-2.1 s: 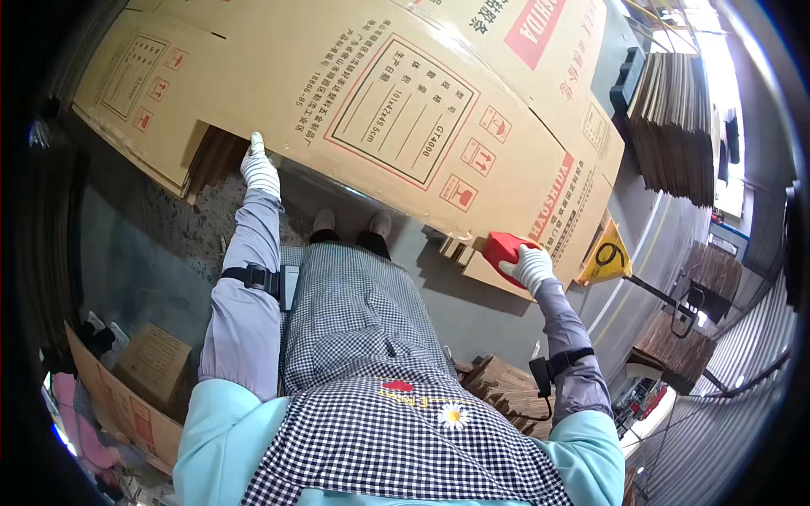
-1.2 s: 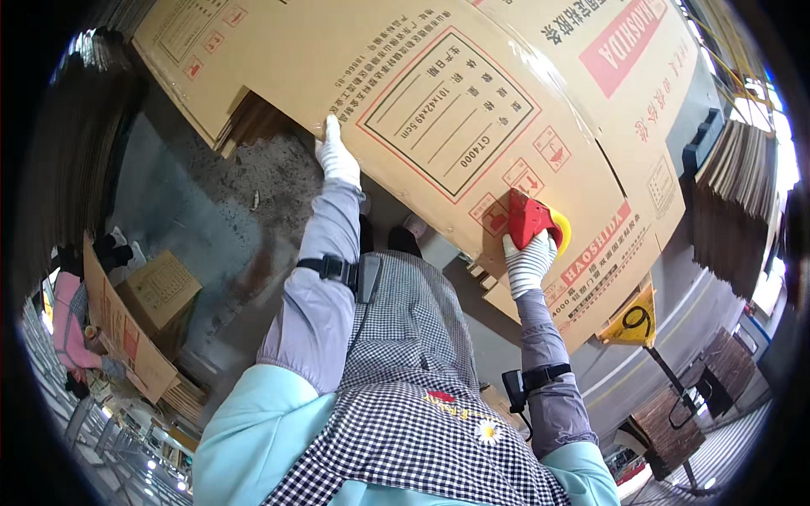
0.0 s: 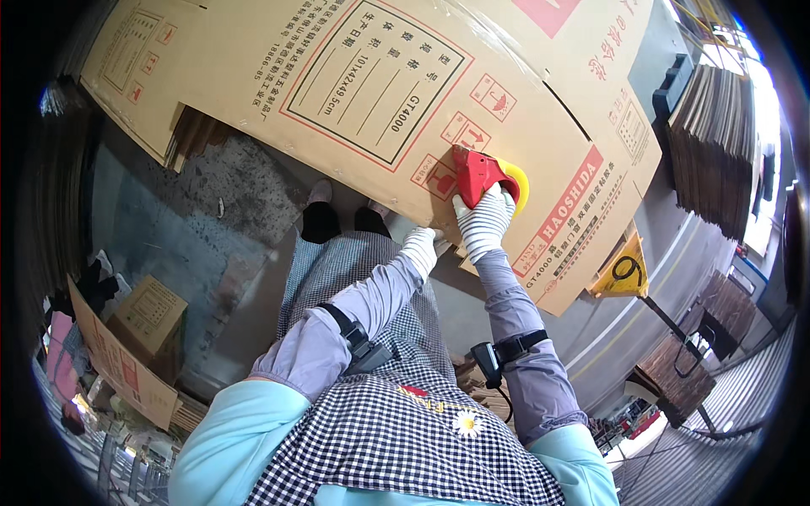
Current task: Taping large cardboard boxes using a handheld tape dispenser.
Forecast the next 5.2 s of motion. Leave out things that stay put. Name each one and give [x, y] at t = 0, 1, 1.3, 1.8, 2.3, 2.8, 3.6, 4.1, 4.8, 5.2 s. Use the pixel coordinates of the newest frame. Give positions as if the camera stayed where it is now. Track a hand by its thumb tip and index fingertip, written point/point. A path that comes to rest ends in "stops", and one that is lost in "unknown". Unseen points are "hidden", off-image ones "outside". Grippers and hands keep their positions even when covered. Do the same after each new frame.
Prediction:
red tape dispenser with yellow tape roll: [487, 177] [506, 204] [512, 196] [567, 272] [556, 259] [581, 230] [364, 138] [462, 175] [530, 263] [490, 363]
flattened HAOSHIDA cardboard box: [437, 38] [492, 36] [502, 25] [519, 19] [519, 19] [516, 17] outside outside outside outside
left hand: [454, 237]/[457, 237] [297, 112]/[310, 111] [314, 113]/[330, 113] [542, 94]/[540, 57] [363, 122]/[320, 109] [427, 193]/[418, 176] [185, 125]/[202, 117] [284, 193]/[285, 193] [576, 105]/[573, 107] [512, 250]/[499, 248]
right hand: [477, 212]/[509, 190] [482, 216]/[505, 198] [479, 206]/[500, 190] [553, 264]/[564, 279] [551, 256]/[551, 258] [561, 229]/[564, 226] [350, 110]/[358, 105] [448, 178]/[447, 177] [536, 265]/[523, 257] [497, 365]/[487, 356]

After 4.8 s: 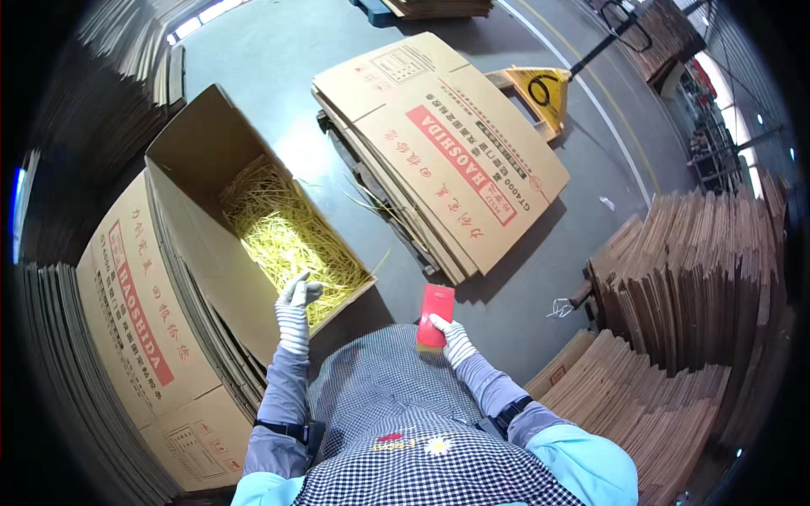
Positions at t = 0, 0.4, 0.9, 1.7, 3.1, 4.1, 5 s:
red tape dispenser with yellow tape roll: [435, 316] [522, 349] [491, 378] [510, 150] [461, 301] [444, 391] [450, 388]
flattened HAOSHIDA cardboard box: [443, 152] [443, 152] [479, 154] [469, 116] [306, 254] stops
left hand: [305, 287]/[309, 278] [443, 289]/[441, 293] [455, 276]/[450, 282] [413, 228]/[415, 228] [384, 321]/[402, 304] [454, 423]/[427, 413] [461, 417]/[439, 409]
right hand: [435, 317]/[431, 317] [524, 346]/[518, 345] [503, 378]/[494, 379] [485, 159]/[497, 153] [481, 319]/[453, 295] [453, 373]/[431, 386] [456, 374]/[439, 389]

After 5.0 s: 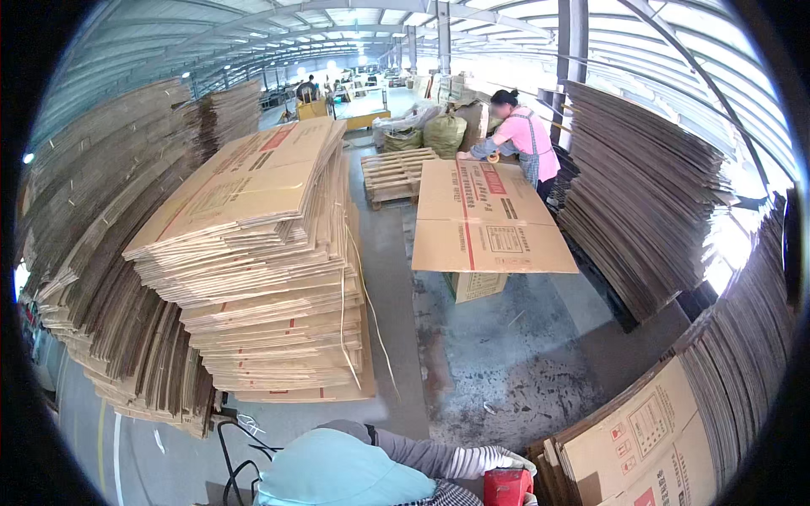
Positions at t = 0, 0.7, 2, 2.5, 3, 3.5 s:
red tape dispenser with yellow tape roll: [508, 487] [507, 505] outside outside outside outside
left hand: [524, 464]/[533, 467] [515, 491]/[534, 484] outside outside outside outside
right hand: outside/[520, 492] outside outside outside outside outside

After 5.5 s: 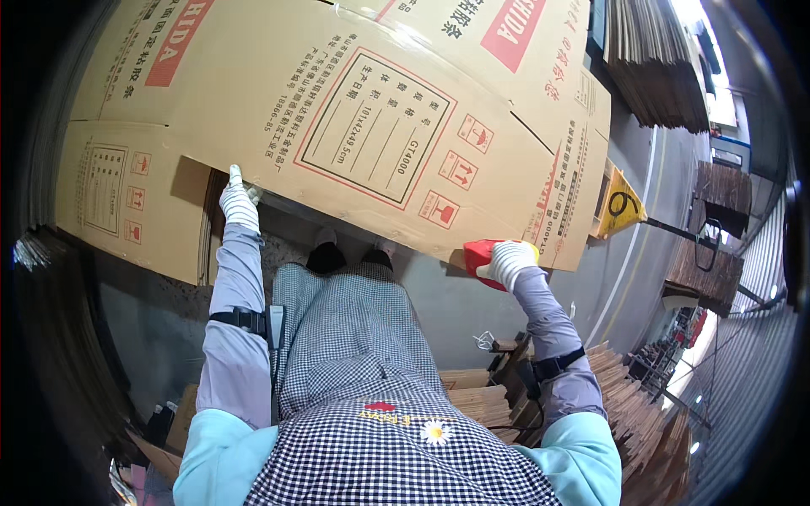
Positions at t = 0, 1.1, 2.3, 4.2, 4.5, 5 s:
red tape dispenser with yellow tape roll: [494, 261] [462, 189] hidden [573, 178] [542, 164] [471, 115]
flattened HAOSHIDA cardboard box: [418, 57] [396, 54] [529, 56] [443, 3] [428, 57] [425, 54]
left hand: [233, 165]/[242, 172] [477, 283]/[474, 286] [384, 129]/[381, 91] unknown
right hand: [482, 271]/[500, 264] [442, 217]/[462, 200] [568, 258]/[560, 240] [574, 163]/[566, 174] [564, 169]/[549, 166] [491, 138]/[483, 122]

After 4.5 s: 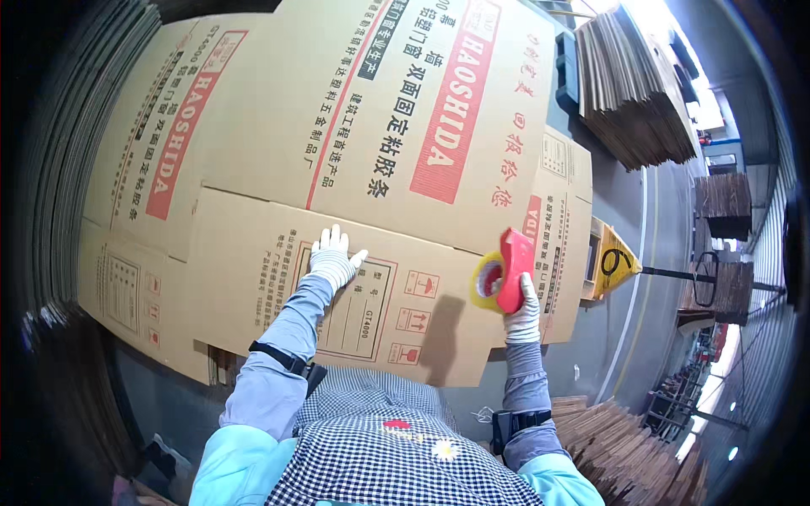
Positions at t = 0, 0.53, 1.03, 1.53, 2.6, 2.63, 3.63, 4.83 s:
red tape dispenser with yellow tape roll: [505, 272] [407, 273] [426, 241] [485, 258] [525, 348] [527, 350] [391, 375] [526, 348]
flattened HAOSHIDA cardboard box: [380, 177] [366, 194] stops
left hand: [365, 252]/[346, 228] [379, 237]/[398, 233] [296, 199]/[277, 188] [300, 200]/[310, 198] [508, 301]/[520, 316] [509, 304]/[524, 318] [273, 332]/[260, 325] [273, 325]/[255, 325]
right hand: [527, 274]/[514, 270] [426, 299]/[423, 272] [420, 239]/[440, 234] [484, 258]/[493, 257] [536, 359]/[534, 344] [534, 362]/[534, 345] [391, 388]/[412, 367] [517, 345]/[528, 343]

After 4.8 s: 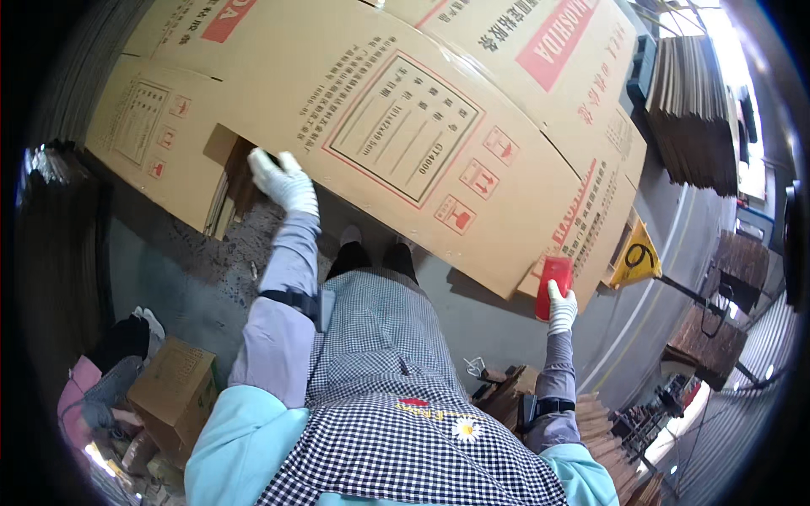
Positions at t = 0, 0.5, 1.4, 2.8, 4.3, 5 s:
red tape dispenser with yellow tape roll: [553, 286] [530, 262] hidden [401, 199] [493, 289] [647, 240]
flattened HAOSHIDA cardboard box: [462, 70] [449, 58] [369, 5] [283, 59] [222, 37] [222, 37]
flattened HAOSHIDA cardboard box: [589, 215] [589, 215] [589, 215] [589, 215] [594, 192] [657, 144]
left hand: [281, 159]/[258, 156] [290, 156]/[281, 155] [340, 199]/[335, 187] [270, 127]/[267, 120] [453, 238]/[451, 237] [499, 210]/[505, 223]
right hand: [547, 278]/[554, 283] [522, 250]/[517, 254] [461, 157]/[459, 154] [402, 195]/[401, 211] [504, 303]/[496, 291] [594, 215]/[638, 226]

